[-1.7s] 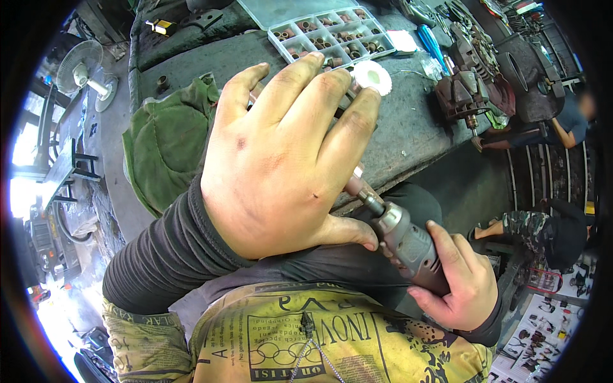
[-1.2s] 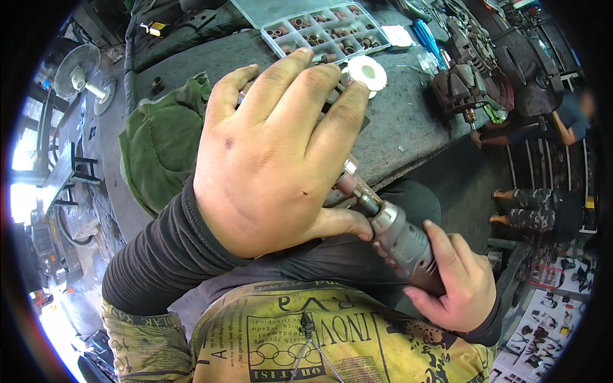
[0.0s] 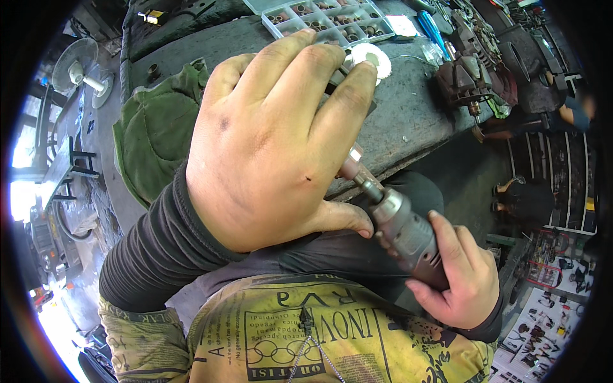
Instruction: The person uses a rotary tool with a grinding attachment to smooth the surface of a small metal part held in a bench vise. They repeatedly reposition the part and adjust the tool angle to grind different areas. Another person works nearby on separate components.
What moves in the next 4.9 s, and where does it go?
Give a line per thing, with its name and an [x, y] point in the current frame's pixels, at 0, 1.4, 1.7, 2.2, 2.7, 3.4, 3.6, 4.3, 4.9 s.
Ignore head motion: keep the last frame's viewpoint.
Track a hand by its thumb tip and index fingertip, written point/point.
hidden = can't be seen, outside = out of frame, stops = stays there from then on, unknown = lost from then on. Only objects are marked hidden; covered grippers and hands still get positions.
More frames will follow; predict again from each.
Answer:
gray rotary tool with sanding drum: [412, 238] [411, 239] [408, 241] [416, 238] [423, 229] [405, 242] [409, 242] [417, 236] [404, 241]
right hand: [411, 283]/[427, 211] [410, 281]/[432, 208] [406, 282]/[431, 224] [408, 280]/[434, 225] [416, 272]/[445, 215] [409, 284]/[433, 225] [411, 281]/[435, 224] stops

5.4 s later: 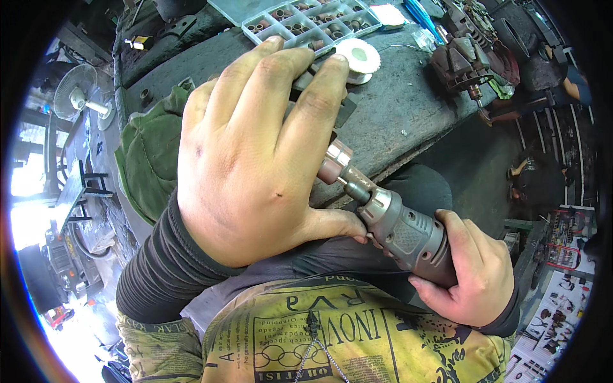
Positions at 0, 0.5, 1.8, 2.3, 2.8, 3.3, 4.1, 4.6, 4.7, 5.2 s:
gray rotary tool with sanding drum: [408, 235] [409, 231] [400, 249] [391, 255] [397, 250] [400, 248] [399, 250] stops
metal alternator rotor with shaft and copper rings: [299, 117] [295, 116] [284, 131] [283, 131] [286, 131] [286, 133] [288, 130] stops
left hand: [340, 213]/[334, 57] [340, 218]/[330, 58] [333, 244]/[310, 91] [335, 246]/[308, 97] [336, 237]/[311, 96] [337, 232]/[311, 95] [334, 236]/[318, 94] [337, 235]/[317, 90] [338, 235]/[316, 89] unknown
right hand: [418, 275]/[438, 209] [418, 274]/[439, 209] [415, 288]/[436, 221] [412, 296]/[434, 227] [409, 294]/[429, 225] [408, 290]/[428, 225] [401, 293]/[421, 228] stops

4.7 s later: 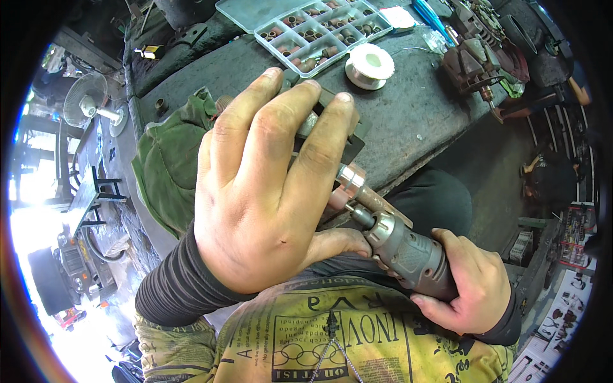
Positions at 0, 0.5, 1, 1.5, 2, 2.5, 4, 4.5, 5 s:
gray rotary tool with sanding drum: [411, 256] [412, 254] [412, 254] [411, 256] [406, 256] [407, 254] [422, 243] stops
right hand: [416, 296]/[435, 231] [418, 295]/[436, 230] [419, 295]/[438, 229] [419, 295]/[435, 230] [417, 297]/[432, 231] [420, 297]/[435, 230] [425, 289]/[445, 220] [429, 289]/[448, 220] [430, 288]/[452, 218]

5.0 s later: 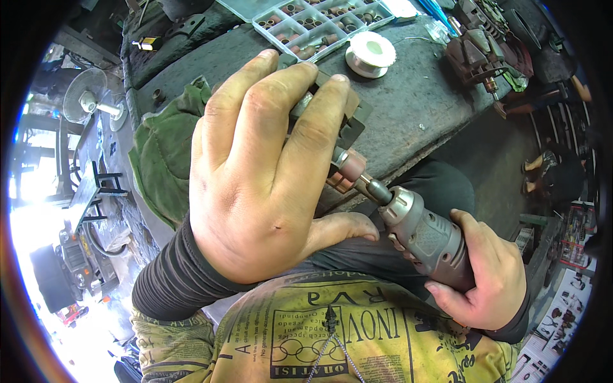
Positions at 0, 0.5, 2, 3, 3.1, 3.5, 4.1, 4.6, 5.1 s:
metal alternator rotor with shaft and copper rings: [310, 123] [310, 122] [325, 110] [321, 109] [321, 109] [318, 111] [314, 113] [325, 107] [328, 107]
left hand: [362, 228]/[332, 81] [357, 224]/[334, 80] [318, 178]/[332, 54] [303, 169]/[324, 49] unknown
right hand: [431, 283]/[455, 211] [428, 284]/[450, 213] [425, 278]/[443, 210] [420, 283]/[440, 213] [420, 280]/[441, 212] [419, 283]/[439, 213] [419, 285]/[439, 216] [424, 279]/[444, 208] [430, 275]/[449, 203]

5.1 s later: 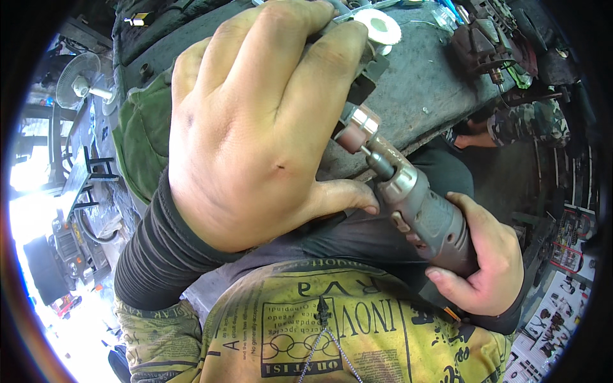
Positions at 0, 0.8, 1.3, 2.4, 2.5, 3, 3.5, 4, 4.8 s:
gray rotary tool with sanding drum: [427, 218] [433, 208] [433, 207] [433, 206] [438, 204] [434, 204] [434, 210] [403, 249] [422, 246]
metal alternator rotor with shaft and copper rings: [324, 81] [336, 78] [343, 77] [351, 74] [353, 74] [350, 74] [357, 74] [270, 102] [280, 93]
left hand: [333, 131]/outside [300, 148]/[320, 33] [334, 132]/[379, 6] [354, 151]/[359, 20] [366, 160]/[364, 24] [310, 129]/[333, 27] [331, 132]/[361, 28] [300, 177]/[318, 52] [293, 162]/[325, 50]
right hand: [426, 270]/[450, 195] [432, 261]/[454, 189] [431, 261]/[450, 190] [439, 253]/[458, 181] [440, 252]/[458, 181] [439, 252]/[456, 181] [434, 253]/[449, 188] [401, 299]/[425, 225] [413, 301]/[435, 225]

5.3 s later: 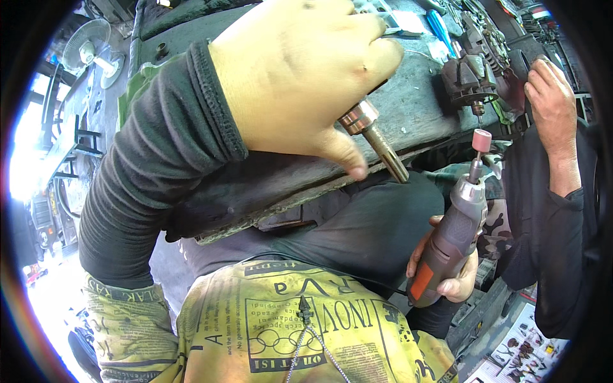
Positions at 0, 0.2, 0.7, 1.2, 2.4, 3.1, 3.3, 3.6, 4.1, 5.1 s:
gray rotary tool with sanding drum: [452, 237] [453, 231] [425, 219] [437, 214] [424, 221] [415, 210] stops
metal alternator rotor with shaft and copper rings: [326, 75] [326, 73] [313, 77] [313, 84] [323, 85] [329, 84] [332, 84] [333, 84] [335, 82] [326, 79]
left hand: [329, 105]/[375, 50] [333, 96]/[376, 48] [327, 114]/[358, 52] [318, 121]/[336, 55] [319, 130]/[341, 60] [316, 132]/[331, 53] [318, 130]/[339, 53] [323, 130]/[344, 53] [326, 129]/[347, 54] [325, 131]/[309, 26]
right hand: [441, 294]/[432, 215] [447, 278]/[428, 203] [447, 253]/[401, 211] [477, 211]/[407, 215] [461, 231]/[388, 213] [452, 218]/[379, 205] [452, 218]/[380, 206] stops

